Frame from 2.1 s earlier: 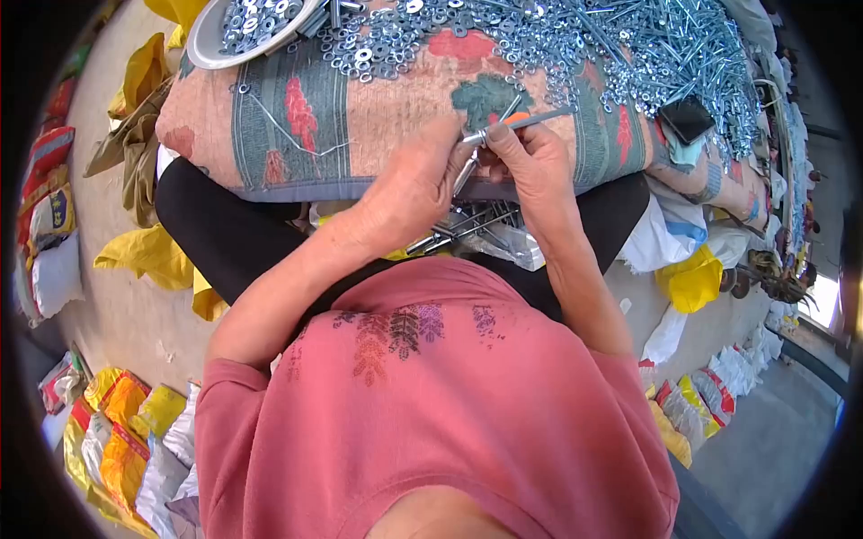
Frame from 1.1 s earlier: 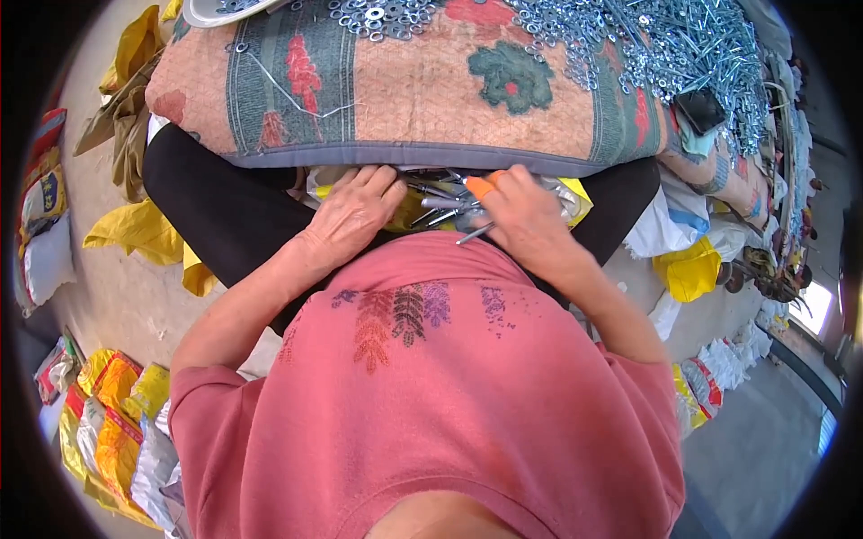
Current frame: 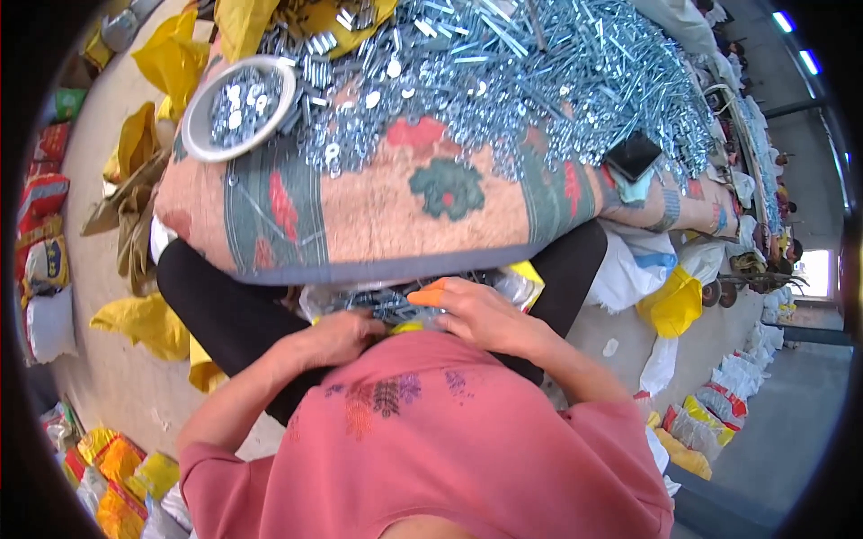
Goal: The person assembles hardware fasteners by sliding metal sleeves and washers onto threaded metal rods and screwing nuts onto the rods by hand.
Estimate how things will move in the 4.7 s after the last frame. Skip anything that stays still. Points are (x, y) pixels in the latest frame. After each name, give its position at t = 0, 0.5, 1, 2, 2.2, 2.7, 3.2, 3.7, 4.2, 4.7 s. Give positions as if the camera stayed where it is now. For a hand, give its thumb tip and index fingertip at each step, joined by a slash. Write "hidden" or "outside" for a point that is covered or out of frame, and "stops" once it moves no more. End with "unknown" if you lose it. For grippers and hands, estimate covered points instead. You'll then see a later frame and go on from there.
yellow and white sack of bolts: (425, 300) (395, 269) stops
threaded metal rod: hidden hidden (555, 89) (485, 118) (481, 126) (399, 135) (395, 120) (391, 108) (397, 141) (356, 138)
threaded metal rod: hidden hidden hidden (498, 145) (499, 146) (504, 157) (500, 147) (480, 141) (487, 149) (385, 156)
short metal sleeve: hidden hidden hidden (427, 176) (419, 172) (373, 131) (377, 139) (380, 147) (392, 186) (360, 179)
short metal sleeve: hidden hidden hidden hidden hidden hidden hidden (405, 136) (419, 164) (385, 155)
left hand: (371, 341)/(387, 336) (392, 311)/(396, 302) (365, 83)/(368, 74) (433, 185)/(435, 176) (427, 176)/(430, 171) (365, 127)/(374, 126) (381, 67)/(365, 72) (402, 123)/(413, 123) (418, 154)/(428, 157) (377, 137)/(384, 139)
right hand: (441, 320)/(419, 298) (543, 103)/(544, 87) (557, 86)/(545, 84) (503, 106)/(475, 114) (496, 113)/(472, 122) (468, 145)/(459, 141) (475, 126)/(463, 114) (495, 115)/(504, 90) (512, 127)/(546, 106) (411, 221)/(427, 185)

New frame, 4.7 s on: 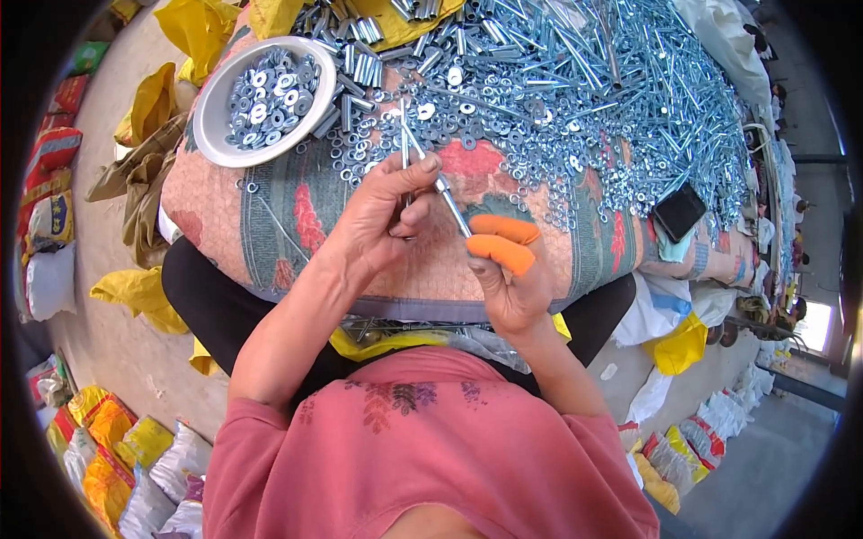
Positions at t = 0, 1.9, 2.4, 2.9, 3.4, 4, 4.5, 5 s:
threaded metal rod: (406, 155) (417, 195) (433, 221) (436, 243) (445, 225) (441, 226) (444, 208) (426, 219)
threaded metal rod: (440, 185) (448, 192) (472, 223) (484, 238) (496, 232) (488, 235) (503, 225) (508, 234)
short metal sleeve: (438, 181) hidden hidden hidden hidden hidden (463, 247) (461, 249)
flat metal washer: hidden hidden (518, 193) (516, 209) (469, 249) (458, 253) (475, 243) (483, 240)
small hex nut: hidden hidden hidden hidden hidden (539, 209) (483, 238) (488, 239)
left hand: (432, 159)/(438, 160) (426, 221)/(445, 231) (445, 249)/(449, 249) (452, 257)/(455, 265) (462, 256)/(463, 262) (457, 258)/(455, 264) (469, 245)/(468, 256) (449, 252)/(449, 254)
right hand: (459, 264)/(484, 230) (499, 192)/(502, 182) (501, 181)/(499, 173) (519, 209)/(523, 195) (605, 175)/(613, 174) (540, 215)/(549, 205) (503, 228)/(499, 212) (528, 218)/(519, 201)

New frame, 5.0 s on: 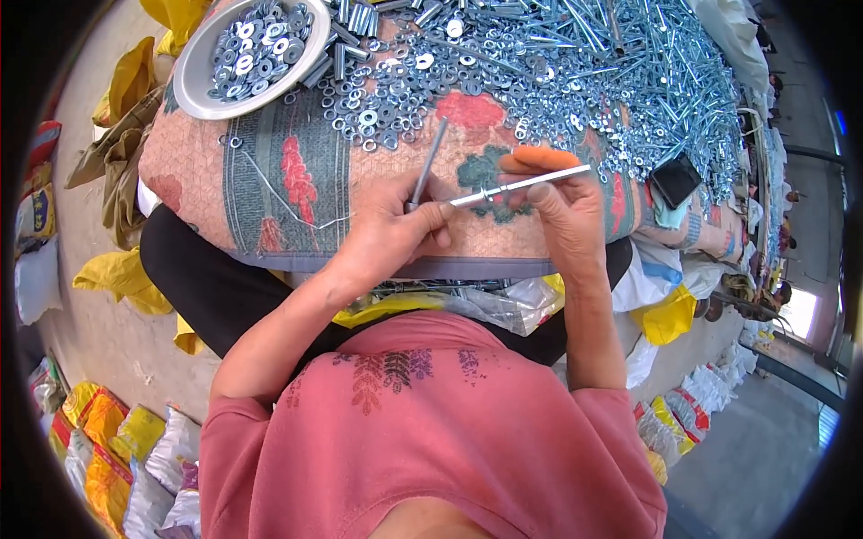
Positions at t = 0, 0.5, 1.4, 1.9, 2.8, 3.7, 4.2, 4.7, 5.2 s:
threaded metal rod: (425, 172) (433, 179) (415, 183) (405, 185) (377, 149) (403, 152) (429, 174) (442, 188) (418, 166)
threaded metal rod: (518, 186) (524, 192) (505, 210) (436, 278) stops
short metal sleeve: hidden hidden hidden (404, 235) (363, 206) hidden hidden hidden hidden
short metal sleeve: (467, 201) (474, 208) (459, 222) (442, 248) (414, 294) stops
flat metal washer: (485, 195) (494, 201) (480, 216) hidden hidden hidden hidden hidden hidden
small hex nut: (491, 194) (499, 199) (488, 214) hidden hidden hidden hidden hidden hidden
flat metal washer: hidden hidden hidden hidden hidden hidden (468, 139) (478, 155) (401, 188)
small hex nut: hidden hidden hidden hidden (493, 124) hidden hidden hidden (405, 183)
left hand: (450, 206)/(448, 209) (458, 214)/(454, 216) (443, 238)/(433, 230) (429, 203)/(445, 180) (375, 173)/(398, 162) (390, 180)/(413, 176) (408, 206)/(418, 205) (414, 215)/(413, 219) (392, 195)/(396, 197)
right hand: (535, 172)/(524, 156) (545, 176)/(517, 153) (484, 215)/(479, 209) (453, 102)/(432, 73) (501, 129)/(498, 115) (442, 125)/(443, 114) (472, 136)/(469, 127) (483, 149)/(477, 146) (458, 138)/(455, 103)

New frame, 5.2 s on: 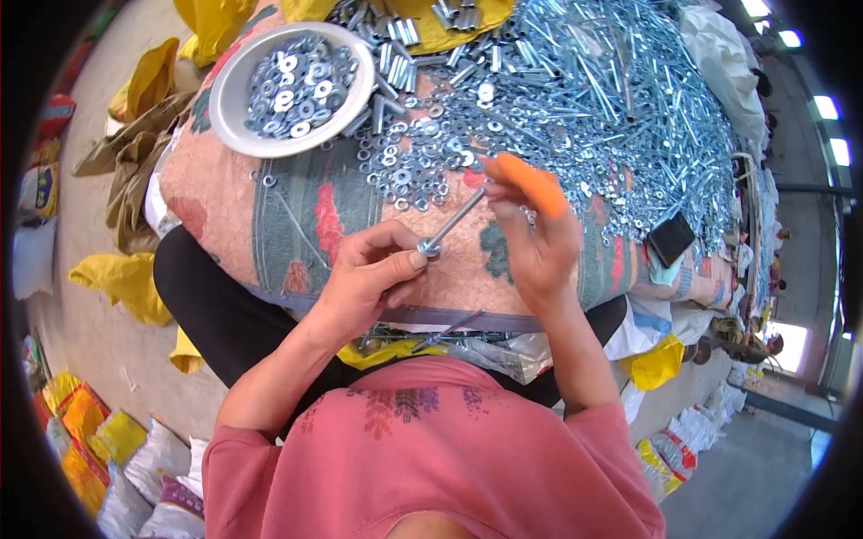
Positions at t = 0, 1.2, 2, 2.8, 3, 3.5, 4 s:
threaded metal rod: (445, 229) (457, 244) (520, 254) (509, 269) (456, 320) hidden hidden
short metal sleeve: hidden hidden (476, 265) (465, 281) hidden hidden hidden
flat metal washer: (427, 248) (433, 261) (490, 261) (475, 279) hidden hidden hidden
small hex nut: (431, 244) (439, 256) (496, 260) (482, 277) hidden hidden hidden
left hand: (420, 255)/(422, 256) (439, 257)/(436, 249) (469, 266)/(470, 280) (455, 290)/(454, 281) (436, 327)/(440, 314) (448, 62)/(449, 61) (490, 122)/(484, 125)
right hand: (485, 207)/(486, 176) (470, 242)/(464, 229) (530, 246)/(507, 220) (485, 278)/(470, 271) (557, 207)/(551, 191) (534, 155)/(529, 141) (540, 183)/(532, 163)

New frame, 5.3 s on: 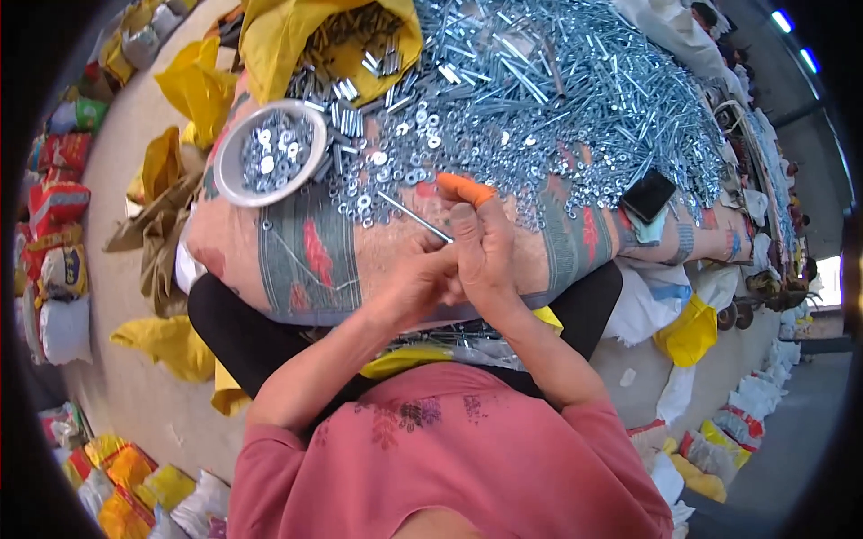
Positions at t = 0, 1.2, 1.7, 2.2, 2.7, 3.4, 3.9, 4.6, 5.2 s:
threaded metal rod: (418, 220) hidden (425, 182) (442, 216) (463, 232) (449, 230) (458, 230) (461, 235) (467, 245)
left hand: (459, 232)/(457, 249) (417, 186)/(409, 187) (438, 198)/(434, 211) (426, 232)/(431, 227) (433, 245)/(436, 247) (424, 249)/(432, 263) (437, 249)/(440, 263) (441, 255)/(443, 270) (447, 265)/(449, 275)
right hand: (462, 209)/(455, 194) (446, 204)/(450, 194) (439, 203)/(437, 193) (473, 192)/(469, 182) (496, 213)/(485, 207) (458, 224)/(452, 217) (544, 177)/(548, 157) (532, 185)/(527, 179) (481, 230)/(479, 217)

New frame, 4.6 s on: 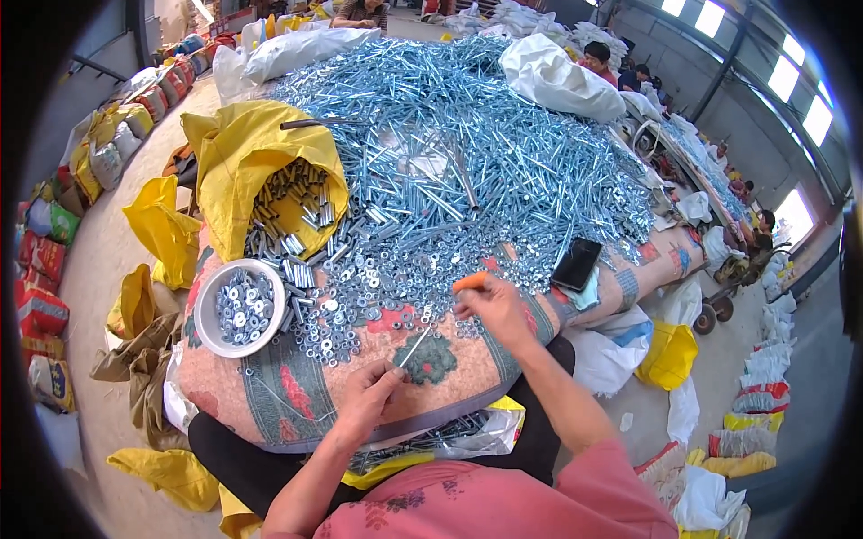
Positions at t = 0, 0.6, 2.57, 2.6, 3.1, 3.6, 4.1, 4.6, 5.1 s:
threaded metal rod: (413, 350) (418, 358) (415, 433) stops
threaded metal rod: hidden hidden hidden hidden hidden (452, 294) (408, 345) (365, 348) (381, 315)
short metal sleeve: hidden hidden hidden hidden (331, 283) (378, 316) (382, 332) (382, 371) hidden
left hand: (399, 370)/(405, 382) (406, 378)/(410, 385) (381, 380)/(381, 365) (362, 365)/(362, 349) (339, 289)/(338, 285) (373, 312)/(377, 301) (368, 327)/(372, 327) (382, 357)/(387, 353) (360, 337)/(351, 334)
right hand: (466, 290)/(461, 286) (426, 343)/(423, 333) (449, 342)/(439, 337) (457, 320)/(447, 314) (472, 236)/(466, 232) (459, 288)/(451, 276) (415, 357)/(413, 329) (415, 314)/(414, 305) (422, 313)/(423, 306)

